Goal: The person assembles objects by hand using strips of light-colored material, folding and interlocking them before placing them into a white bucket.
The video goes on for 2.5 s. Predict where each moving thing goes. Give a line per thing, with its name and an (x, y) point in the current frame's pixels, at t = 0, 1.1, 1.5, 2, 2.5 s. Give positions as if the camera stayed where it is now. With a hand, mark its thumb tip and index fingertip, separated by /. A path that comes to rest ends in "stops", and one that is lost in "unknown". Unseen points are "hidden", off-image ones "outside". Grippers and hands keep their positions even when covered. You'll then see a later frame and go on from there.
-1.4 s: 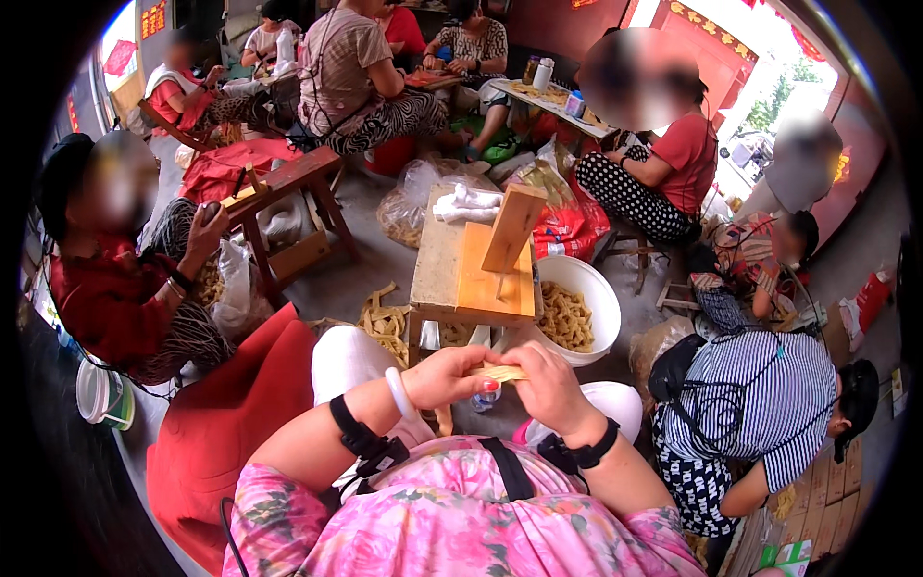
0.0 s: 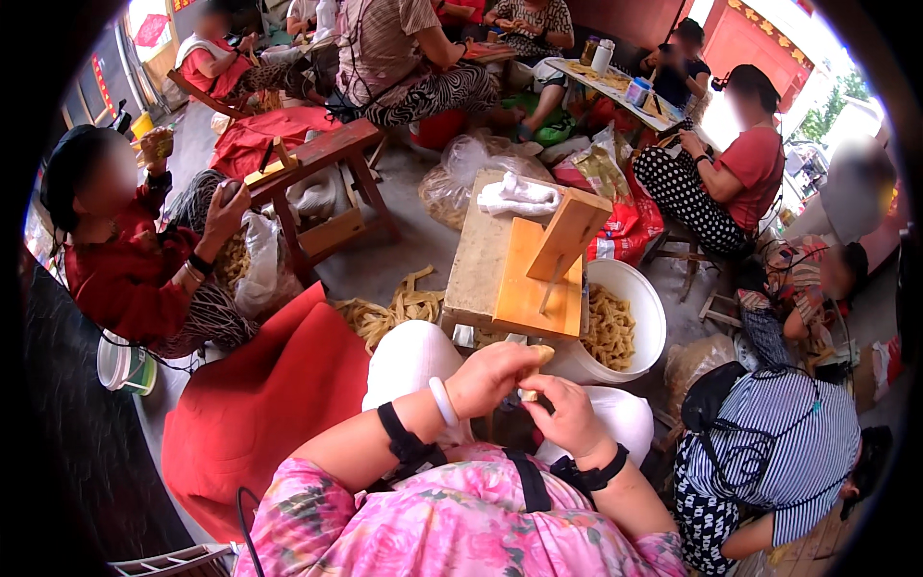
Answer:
pale yellow strip: (535, 369) (533, 371) (529, 354) (523, 359) (528, 350)
left hand: (524, 375)/(543, 353) (532, 371)/(531, 362) (525, 356)/(536, 346) (512, 327)/(515, 339) (512, 329)/(510, 336)
right hand: (533, 401)/(531, 385) (542, 374)/(541, 353) (541, 366)/(542, 356) (541, 373)/(543, 386) (557, 359)/(562, 353)

